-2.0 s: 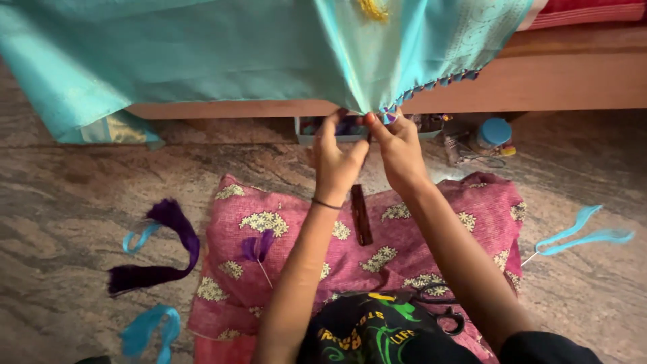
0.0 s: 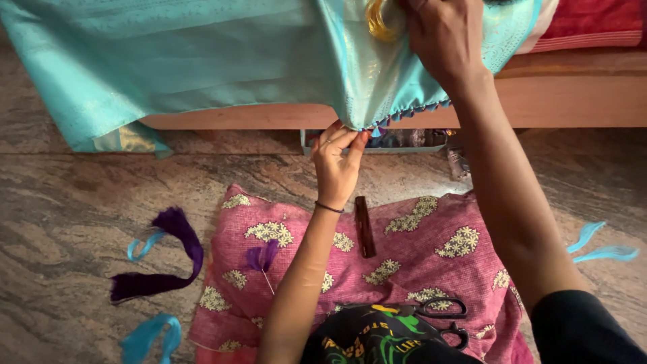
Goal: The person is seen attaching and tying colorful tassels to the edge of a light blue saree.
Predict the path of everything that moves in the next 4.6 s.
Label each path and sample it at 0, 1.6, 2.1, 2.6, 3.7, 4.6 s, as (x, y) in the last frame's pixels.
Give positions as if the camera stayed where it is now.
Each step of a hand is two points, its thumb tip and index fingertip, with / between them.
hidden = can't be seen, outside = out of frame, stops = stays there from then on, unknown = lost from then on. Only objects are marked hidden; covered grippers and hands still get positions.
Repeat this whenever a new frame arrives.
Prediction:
light blue saree: (278, 56) (276, 54) (273, 70) (288, 67) (285, 72) (266, 64)
gold thread strand: hidden hidden hidden hidden (464, 307) (373, 107)
right hand: (409, 6)/outside (435, 98)/(437, 88) unknown

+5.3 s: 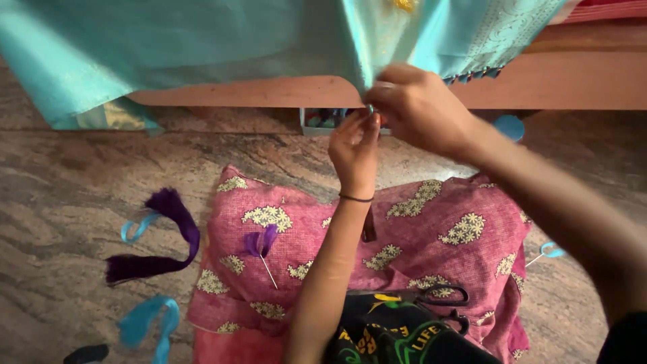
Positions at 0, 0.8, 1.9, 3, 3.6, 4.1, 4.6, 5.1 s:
light blue saree: (268, 40) (269, 37) (273, 44) (265, 49) (275, 40) (281, 38) (286, 30) (294, 31)
left hand: (377, 119)/(374, 113) (378, 118)/(375, 113) (377, 112)/(373, 109) (382, 117)/(373, 111) (375, 118)/(371, 121) (396, 132)/(382, 119) (380, 113)/(374, 112) (381, 123)/(375, 120)
right hand: (382, 118)/(367, 108) (351, 98)/(348, 94) (356, 99)/(352, 94) (392, 117)/(381, 110) (384, 109)/(384, 106) (389, 110)/(387, 113) (391, 128)/(394, 127) (389, 124)/(391, 114)

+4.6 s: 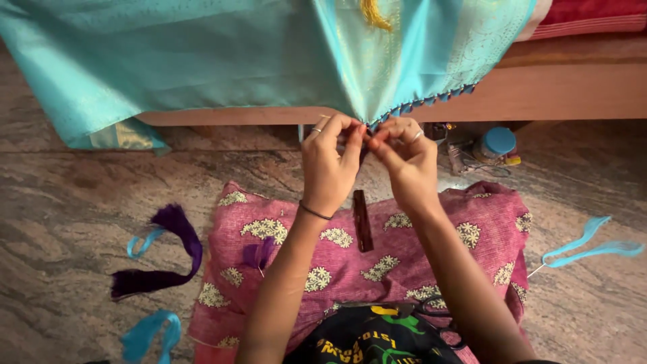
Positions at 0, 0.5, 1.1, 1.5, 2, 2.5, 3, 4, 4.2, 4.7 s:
gold thread strand: (364, 131) (365, 129) (364, 131) (360, 131) (361, 136) (360, 142) (348, 128) (382, 118) (377, 115) (344, 110)
purple thread bunch with needle: hidden hidden (369, 157) (369, 157) (369, 157) (369, 157) (369, 157) (369, 157) (369, 157) (368, 131)
left hand: (362, 127)/(357, 126) (362, 135)/(356, 133) (359, 132)/(361, 134) (355, 127)/(349, 132) (374, 133)/(369, 126) (364, 129)/(358, 126) (368, 120)/(364, 120) (386, 121)/(368, 129) (381, 121)/(367, 133) (373, 134)/(357, 108)
right hand: (375, 141)/(377, 140) (372, 137)/(373, 127) (376, 136)/(379, 129) (381, 134)/(385, 131) (385, 127)/(386, 123) (379, 125)/(375, 117) (381, 131)/(382, 124) (389, 117)/(392, 113) (387, 122)/(392, 119) (429, 328)/(428, 320)

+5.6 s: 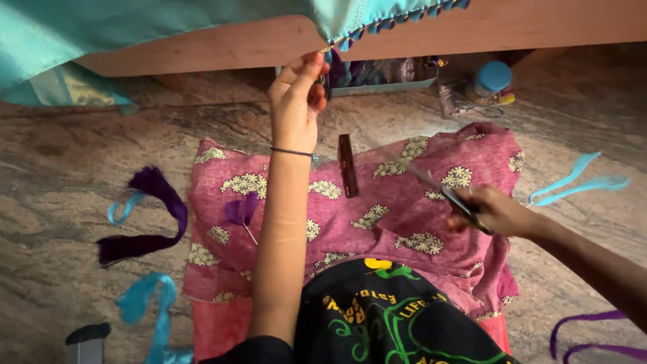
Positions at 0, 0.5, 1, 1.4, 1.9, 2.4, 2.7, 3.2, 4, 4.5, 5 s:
light blue saree: (222, 16) (215, 6) outside outside outside (219, 4) (217, 8) (212, 12) stops
black-handled scissors: (443, 190) (409, 150) (405, 140) (418, 134) (476, 79) (462, 73) (456, 70) (448, 67) (433, 53) (429, 52) (432, 57)
purple thread bunch with needle: (328, 86) (342, 77) (342, 77) (342, 77) (346, 80) (340, 86) (338, 89) (337, 90) (331, 93) (327, 94) (335, 96)
silver needle: hidden hidden hidden hidden (342, 100) (334, 79) (332, 79) (331, 80) (324, 80) stops
left hand: (317, 61)/(320, 58) (308, 65)/(312, 62) (313, 68)/(316, 67) (317, 53)/(310, 29) (341, 72)/(339, 61) (335, 93)/(338, 91) (334, 94)/(336, 92) (334, 95)/(334, 92) (316, 115)/(310, 106) (318, 117)/(317, 107) (315, 117)/(317, 106)
right hand: (454, 230)/(456, 221) (439, 190)/(432, 188) (425, 177)/(432, 183) (440, 170)/(444, 181) (484, 134)/(507, 120) (514, 111)/(521, 84) (513, 97)/(519, 78) (515, 91)/(519, 69) (516, 71)/(497, 34) (502, 60)/(501, 43) (506, 70)/(493, 43)

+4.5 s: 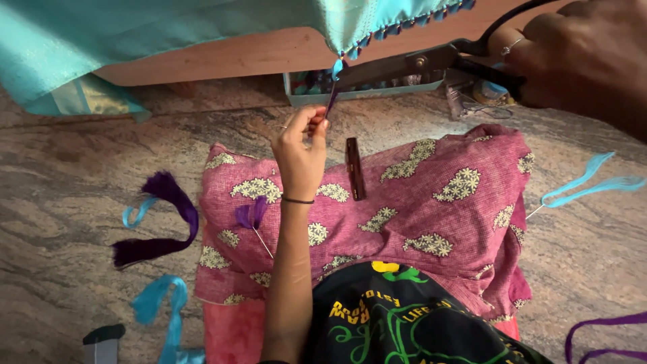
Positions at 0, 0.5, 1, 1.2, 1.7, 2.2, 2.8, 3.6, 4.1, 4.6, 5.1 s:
light blue saree: (222, 20) (218, 23) (218, 23) (218, 23) (218, 23) (211, 27) (201, 33) (216, 12) (221, 6) outside outside
black-handled scissors: (439, 58) (439, 63) (432, 62) (442, 71) (446, 161) (423, 242) (403, 259) stops
brown comb: (355, 169) (355, 169) (355, 169) (355, 169) (355, 169) (355, 169) (351, 167) (332, 78) (342, 70) (414, 84) (398, 76)
purple thread bunch with needle: (333, 98) (341, 101) (341, 101) (341, 101) (341, 101) (331, 102) (318, 103) (337, 104) (341, 90) (345, 84) (345, 102)
light blue tassel: (337, 68) (337, 68) (337, 68) (337, 68) (337, 68) (327, 77) (317, 87) (332, 77) (335, 75) stops
left hand: (323, 121)/(322, 111) (321, 122)/(322, 111) (319, 118)/(314, 95) (323, 121)/(319, 101) (303, 151)/(297, 136) (265, 204)/(262, 201) (334, 55)/(344, 59) (335, 56)/(346, 56) (336, 57)/(348, 57) (342, 56)/(349, 64) (345, 57)/(345, 77)
right hand: (511, 63)/(511, 46) (515, 73)/(501, 46) (499, 73)/(493, 47) (505, 92)/(507, 54) (474, 189)/(471, 168) (450, 275)/(448, 250) (363, 176)/(360, 168) (396, 78)/(386, 81) (390, 71)/(383, 72) (406, 86)/(394, 72) (394, 90)/(377, 84)

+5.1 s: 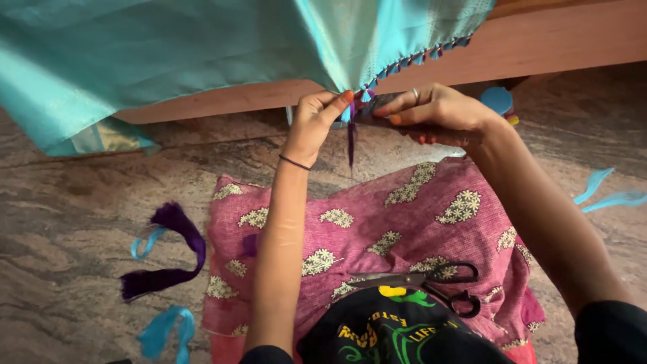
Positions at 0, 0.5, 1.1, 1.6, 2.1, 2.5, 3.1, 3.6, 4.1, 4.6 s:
light blue saree: (248, 43) (243, 44) (246, 45) (249, 51) (238, 56) (231, 55) (229, 56) (228, 58) (233, 57) (237, 59)
black-handled scissors: (421, 280) (421, 280) (421, 282) (449, 282) (473, 272) (478, 156) (431, 101) (431, 103) (433, 103) (449, 252)
brown comb: (399, 120) (411, 231) (375, 213) stops
purple thread bunch with needle: (352, 135) (348, 130) (343, 123) (353, 118) (348, 111) (341, 147) (342, 134) (345, 127) (347, 131) (327, 139)
light blue tassel: (346, 113) (344, 109) (343, 105) (342, 97) (335, 100) (331, 102) (333, 99) (337, 99) (339, 98) (341, 91)
left hand: (350, 94)/(351, 111) (349, 96)/(353, 95) (343, 88)/(348, 91) (336, 74)/(349, 73) (337, 97)/(345, 94) (333, 110)/(345, 107) (334, 108)/(346, 104) (339, 109)/(350, 105) (342, 104)/(349, 102) (318, 122)/(325, 117)
right hand: (397, 121)/(380, 116) (411, 226)/(417, 222) (456, 300)/(447, 285) (473, 321)/(465, 287) (502, 298)/(487, 279) (491, 192)/(499, 179) (455, 143)/(475, 115) (454, 146)/(472, 118) (463, 141)/(470, 121) (467, 278)/(473, 266)

